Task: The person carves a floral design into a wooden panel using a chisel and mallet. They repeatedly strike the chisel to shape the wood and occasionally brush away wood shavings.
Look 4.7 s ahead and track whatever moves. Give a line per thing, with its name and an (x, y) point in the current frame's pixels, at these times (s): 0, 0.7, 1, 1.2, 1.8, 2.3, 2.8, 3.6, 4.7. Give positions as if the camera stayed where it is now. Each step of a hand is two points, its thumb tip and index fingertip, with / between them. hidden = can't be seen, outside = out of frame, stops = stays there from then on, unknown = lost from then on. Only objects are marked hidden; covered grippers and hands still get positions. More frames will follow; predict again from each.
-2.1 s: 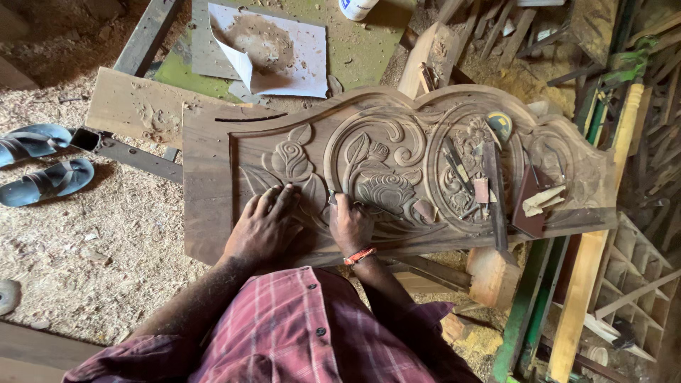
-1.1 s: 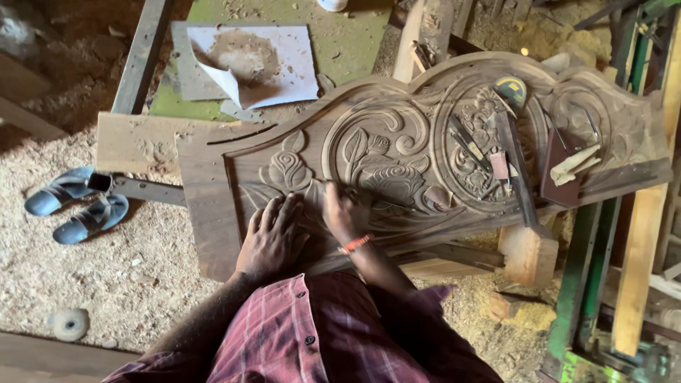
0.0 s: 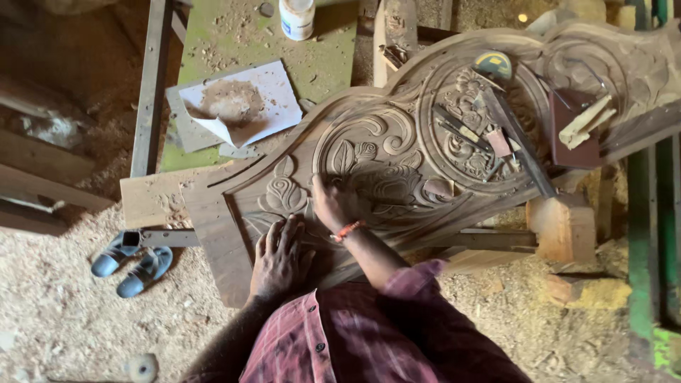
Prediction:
thin metal chisel: (396, 207) (396, 207) (396, 207) (396, 207) (396, 207) (396, 207) hidden hidden (415, 237)
small folded green-yellow sandpaper piece: (316, 181) (343, 204) (324, 183) (348, 208) (329, 192) (325, 185) (352, 199) (349, 198) (487, 184)
left hand: (312, 253)/(299, 223) (316, 250)/(301, 219) (316, 249)/(302, 218) (317, 250)/(304, 219) (312, 248)/(300, 219) (313, 250)/(300, 220) (312, 251)/(300, 221) (311, 251)/(299, 221) (383, 235)/(387, 224)
right hand: (317, 191)/(317, 189) (339, 201)/(342, 187) (320, 184)/(327, 183) (345, 201)/(348, 194) (327, 197)/(335, 198) (325, 188)/(331, 188) (355, 195)/(360, 194) (349, 194)/(355, 198) (489, 189)/(494, 176)

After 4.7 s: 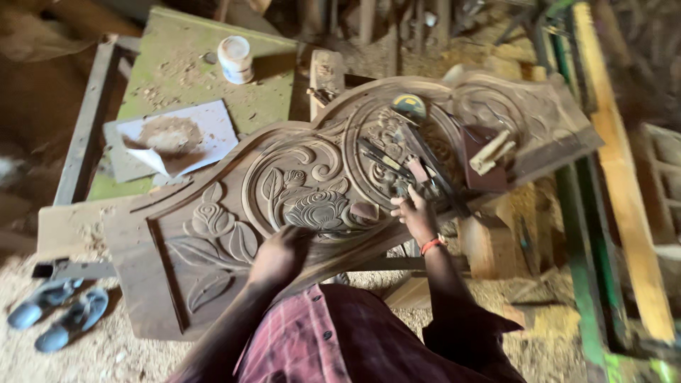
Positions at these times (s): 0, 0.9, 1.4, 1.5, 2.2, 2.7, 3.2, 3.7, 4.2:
dark wooden mallet stick: (434, 170) (446, 164) (446, 168) (433, 168) (327, 155) (282, 149) (255, 146) (251, 132) (254, 146)
thin metal chisel: (325, 233) (370, 234) (325, 210) (316, 206) (256, 174) (257, 157) stops
small folded green-yellow sandpaper piece: (401, 191) (380, 173) stops
left hand: (309, 241)/(313, 231) (382, 253)/(380, 227) (332, 213)/(337, 210) (280, 205)/(281, 202) (258, 161)/(255, 157) (266, 164)/(260, 152) (267, 167)/(260, 151) (268, 167)/(259, 152) (264, 168)/(259, 157)
right hand: (404, 196)/(409, 186) (454, 190)/(471, 177) (457, 192)/(458, 190) (449, 191)/(451, 190) (377, 167)/(378, 159) (347, 160)/(345, 147) (316, 141)/(296, 108) (301, 133)/(284, 101) (314, 140)/(298, 121)

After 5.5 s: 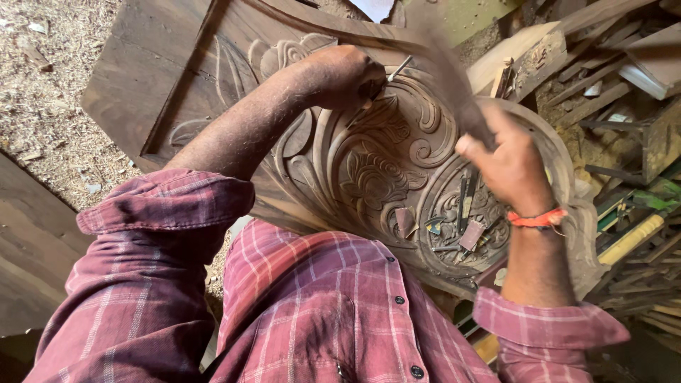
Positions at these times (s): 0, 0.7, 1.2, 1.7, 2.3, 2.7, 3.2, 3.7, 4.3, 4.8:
dark wooden mallet stick: (458, 90) (445, 92) (475, 73) (470, 77) (479, 80) (478, 75) (436, 88) (480, 86) (483, 62) (421, 84)
thin metal chisel: (381, 88) (379, 91) (379, 87) (377, 91) (373, 90) (371, 91) (369, 90) (365, 94) stops
left hand: (365, 104)/(375, 84) (364, 105)/(370, 89) (369, 102)/(366, 92) (364, 107)/(365, 92) (357, 102)/(363, 90) (359, 101)/(358, 94) (358, 102)/(356, 92) (363, 109)/(358, 96) stops
right hand: (461, 145)/(468, 110) (455, 151)/(466, 106) (464, 137)/(480, 93) (465, 138)/(478, 108) (464, 127)/(472, 87) (464, 121)/(483, 72) (455, 137)/(471, 85) (461, 151)/(469, 140) (453, 121)/(465, 113) (447, 125)/(460, 102)

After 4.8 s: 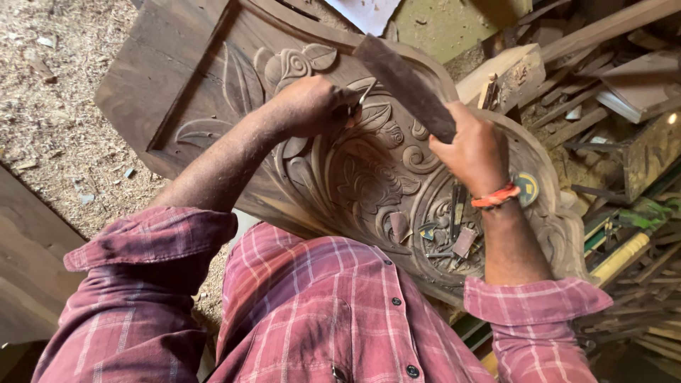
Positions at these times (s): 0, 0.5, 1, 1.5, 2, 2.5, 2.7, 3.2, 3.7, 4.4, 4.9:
dark wooden mallet stick: (410, 93) (453, 66) (413, 96) (433, 76) (407, 95) (430, 222) (426, 240) (423, 246) (420, 268) (408, 302) (404, 295)
thin metal chisel: (355, 106) (352, 106) (348, 106) (348, 106) (343, 112) (244, 168) (251, 189) (316, 253) (339, 261) (351, 254) (349, 247)
left hand: (351, 113)/(351, 108) (347, 117)/(346, 112) (347, 114)/(344, 112) (339, 119)/(342, 115) (345, 125)/(337, 121) (254, 168)/(247, 163) (263, 193)/(256, 187) (326, 274)/(338, 259) (334, 284)/(343, 267) (357, 276)/(357, 263) (358, 258)/(355, 250)
right hand: (435, 133)/(447, 110) (433, 118)/(451, 112) (424, 132)/(438, 101) (428, 125)/(446, 110) (428, 137)/(438, 102) (411, 241)/(416, 240) (408, 258)/(412, 253) (413, 278)/(422, 263) (414, 298)/(432, 287) (419, 290)/(433, 273) (412, 272)/(426, 259)

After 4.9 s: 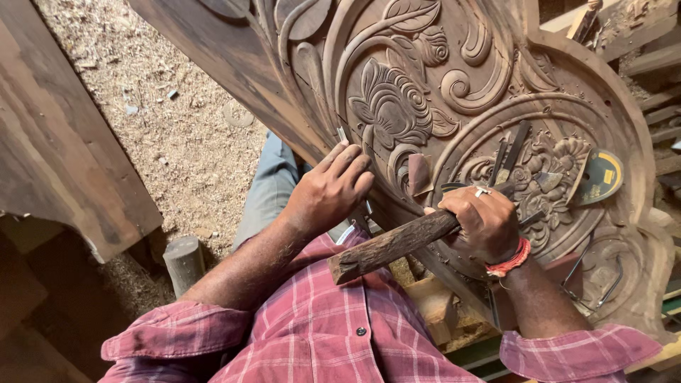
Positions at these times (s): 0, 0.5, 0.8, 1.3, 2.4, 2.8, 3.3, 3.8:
dark wooden mallet stick: (410, 238) (402, 220) (398, 219) (394, 218) (386, 222) (387, 234) (380, 221) (377, 218)
right hand: (428, 213)/(448, 202) (420, 199)/(436, 184) (415, 203)/(430, 185) (414, 202)/(430, 188) (418, 201)/(428, 195) (412, 204)/(424, 195) (415, 215)/(420, 193) (399, 216)/(416, 198)

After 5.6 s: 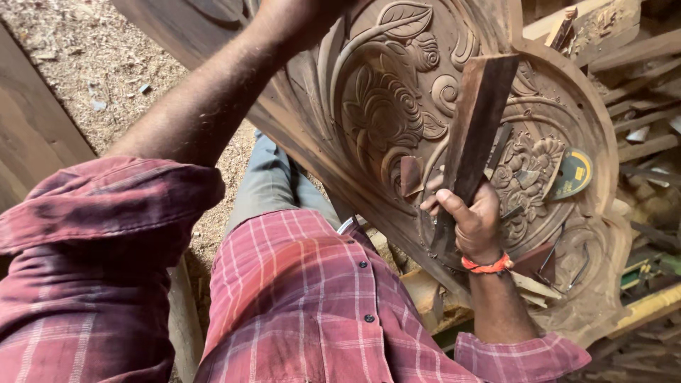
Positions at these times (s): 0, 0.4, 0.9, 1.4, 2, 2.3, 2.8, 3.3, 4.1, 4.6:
dark wooden mallet stick: (473, 144) (490, 120) (502, 22) outside outside outside outside outside outside (478, 5)
thin metal chisel: hidden hidden (362, 17) (364, 4) (368, 1) (365, 1) outside (356, 4) (359, 8) (344, 15)
left hand: (361, 5)/outside (368, 29)/(371, 29) (371, 16)/(373, 15) (368, 9)/(371, 10) (366, 5)/(369, 6) (368, 5)/(371, 4) (364, 2)/(368, 1) (365, 3)/(374, 2) (353, 8)/outside (337, 16)/outside
right hand: (441, 192)/(439, 180) (451, 174)/(459, 159) (468, 53)/(490, 38) (451, 9)/outside (459, 6)/outside outside outside outside (451, 20)/outside (448, 26)/outside

